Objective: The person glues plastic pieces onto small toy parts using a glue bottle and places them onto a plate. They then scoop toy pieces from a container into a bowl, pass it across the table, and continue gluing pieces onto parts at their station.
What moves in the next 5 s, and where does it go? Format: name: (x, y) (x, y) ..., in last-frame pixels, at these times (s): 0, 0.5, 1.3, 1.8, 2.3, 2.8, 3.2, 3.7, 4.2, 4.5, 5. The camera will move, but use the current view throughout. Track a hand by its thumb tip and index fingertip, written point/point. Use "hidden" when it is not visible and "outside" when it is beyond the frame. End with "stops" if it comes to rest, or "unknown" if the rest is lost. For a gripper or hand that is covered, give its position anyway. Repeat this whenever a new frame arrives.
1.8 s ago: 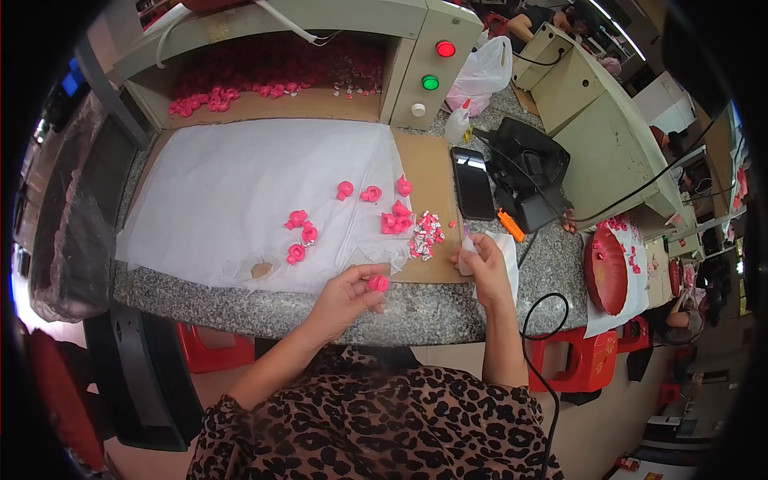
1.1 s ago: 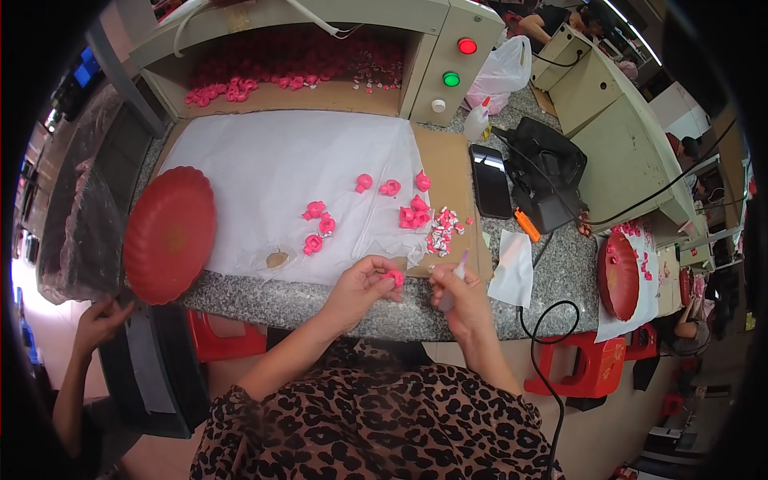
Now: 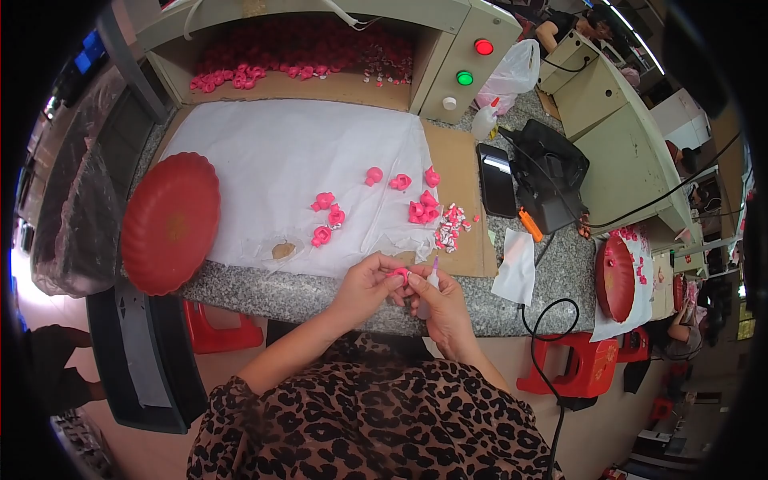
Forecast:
pink toy part: (400, 276) (409, 274) (407, 275) (406, 273) (405, 271) (334, 223) hidden hidden hidden hidden hidden
small bunch of pink toy parts: (328, 217) (328, 217) (328, 217) (328, 217) (328, 217) (328, 217) (263, 202) (199, 189) (248, 197) stops
pink toy part: (373, 175) (373, 175) (373, 175) (373, 175) (373, 175) (373, 175) (373, 175) (373, 175) (373, 175) (373, 175) (376, 202)
red scalloped plate: (170, 223) (170, 223) (170, 223) (170, 223) (170, 223) (170, 223) (170, 223) (170, 223) (168, 222) (223, 216) (236, 215)
left hand: (403, 279)/(405, 270) (412, 284)/(422, 273) (409, 273)/(419, 277) (410, 275)/(416, 280) (401, 271)/(415, 276) (346, 234)/(337, 223) (351, 218)/(348, 207) (208, 190)/(195, 184) (226, 217)/(216, 207) (286, 251)/(283, 236) (377, 180)/(374, 164)
right hand: (416, 279)/(413, 274) (427, 274)/(417, 277) (421, 273)/(409, 278) (420, 273)/(409, 283) (427, 273)/(419, 283) (429, 276)/(425, 284) (428, 279)/(425, 286) (430, 280)/(424, 287) (429, 283)/(428, 289) (427, 282)/(426, 289) (432, 288)/(420, 283)

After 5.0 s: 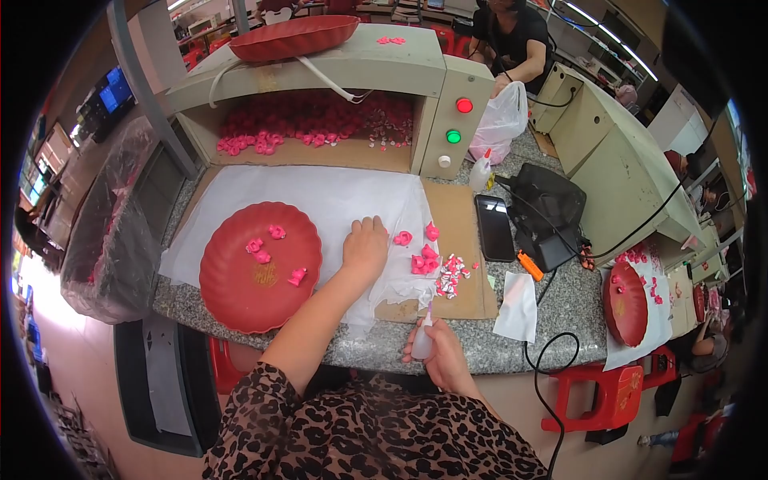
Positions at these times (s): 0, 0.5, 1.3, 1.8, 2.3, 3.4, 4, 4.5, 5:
small clear glue bottle: (422, 341) (435, 321) (448, 306) stops
pink toy part: (380, 257) (382, 284) (389, 296) (388, 297) (387, 295) (388, 296) (390, 295) (273, 273) (91, 247)
left hand: (381, 237)/(378, 222) (387, 295)/(386, 282) (396, 308)/(393, 293) (394, 307)/(391, 293) (393, 307)/(391, 293) (394, 308)/(391, 297) (397, 307)/(393, 297) (283, 277)/(274, 270) (98, 247)/(93, 246)
right hand: (431, 329)/(421, 326) (438, 321)/(438, 311) (449, 308)/(447, 299) (450, 307)/(448, 300) (448, 309)/(447, 301) (451, 309)/(444, 301) (453, 310)/(449, 302) (463, 305)/(452, 297) (463, 305)/(449, 294)

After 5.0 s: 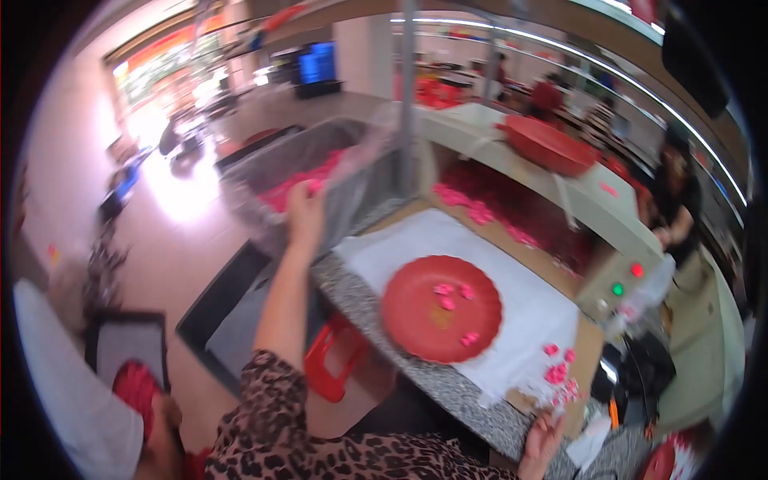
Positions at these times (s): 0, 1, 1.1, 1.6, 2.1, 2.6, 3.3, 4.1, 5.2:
pink toy part: (313, 186) (303, 194) (302, 195) (528, 384) (526, 388) (524, 395) stops

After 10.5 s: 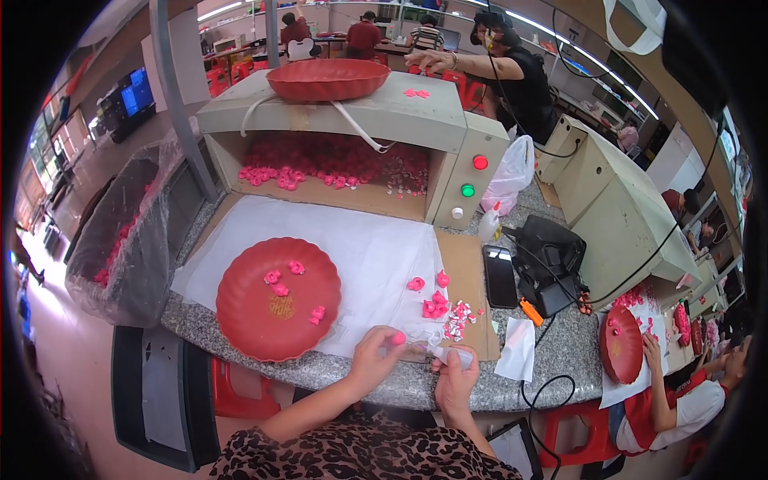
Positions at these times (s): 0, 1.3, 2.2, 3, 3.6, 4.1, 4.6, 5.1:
small clear glue bottle: (455, 358) (500, 335) (510, 321) hidden hidden hidden hidden hidden
pink toy part: (397, 338) (404, 337) (409, 303) hidden hidden hidden hidden hidden
red scalloped plate: (328, 79) (328, 79) (328, 79) (328, 79) (328, 79) (326, 68) (124, 164) (115, 180)
left hand: (405, 348)/(399, 338) (409, 350)/(405, 338) (413, 311)/(406, 303) (387, 229)/(389, 216) (123, 250)/(119, 250) (155, 284)/(145, 271) (126, 272)/(118, 275) (133, 267)/(123, 269)
right hand: (452, 354)/(456, 349) (492, 339)/(504, 332) (503, 330)/(517, 319) (497, 299)/(504, 288) (397, 69)/(414, 89) (391, 86)/(387, 90) (160, 149)/(165, 146) (135, 241)/(139, 238)

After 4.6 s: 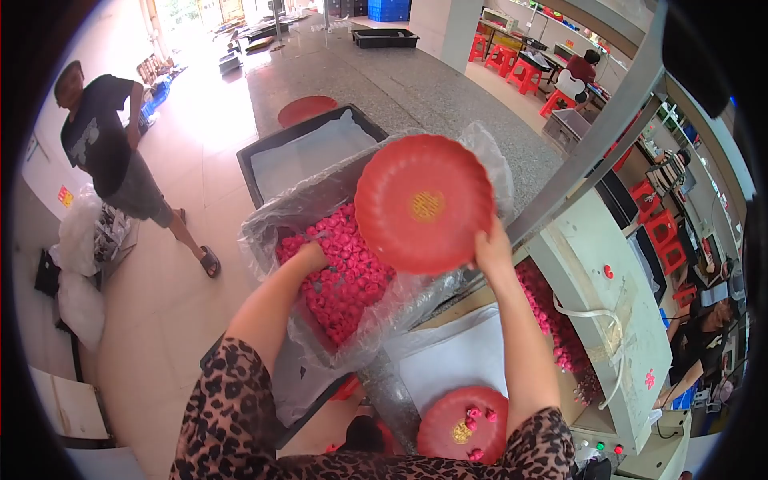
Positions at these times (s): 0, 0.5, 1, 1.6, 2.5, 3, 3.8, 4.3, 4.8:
red scalloped plate: (425, 204) (386, 195) stops
handful of pink toy pieces: hidden hidden (355, 290) (361, 278) (383, 187) (383, 187) (383, 187) hidden hidden
handful of pink toy pieces: hidden hidden hidden hidden hidden (359, 292) (388, 239) (398, 197) (398, 197)
left hand: (332, 267)/(317, 251) (342, 263)/(326, 246) (352, 290)/(327, 287) (363, 259)/(362, 266) (329, 282)/(326, 265) (348, 284)/(332, 276) (384, 216)/(392, 226) (365, 316)/(354, 320) (368, 301)/(360, 314)
right hand: (483, 235)/(484, 223) (371, 262)/(374, 255) (361, 289)/(379, 277) (358, 265)/(348, 279) (364, 274)/(362, 258) (362, 277)/(375, 282) (390, 210)/(379, 223) (383, 288)/(388, 273) (358, 289)/(369, 300)

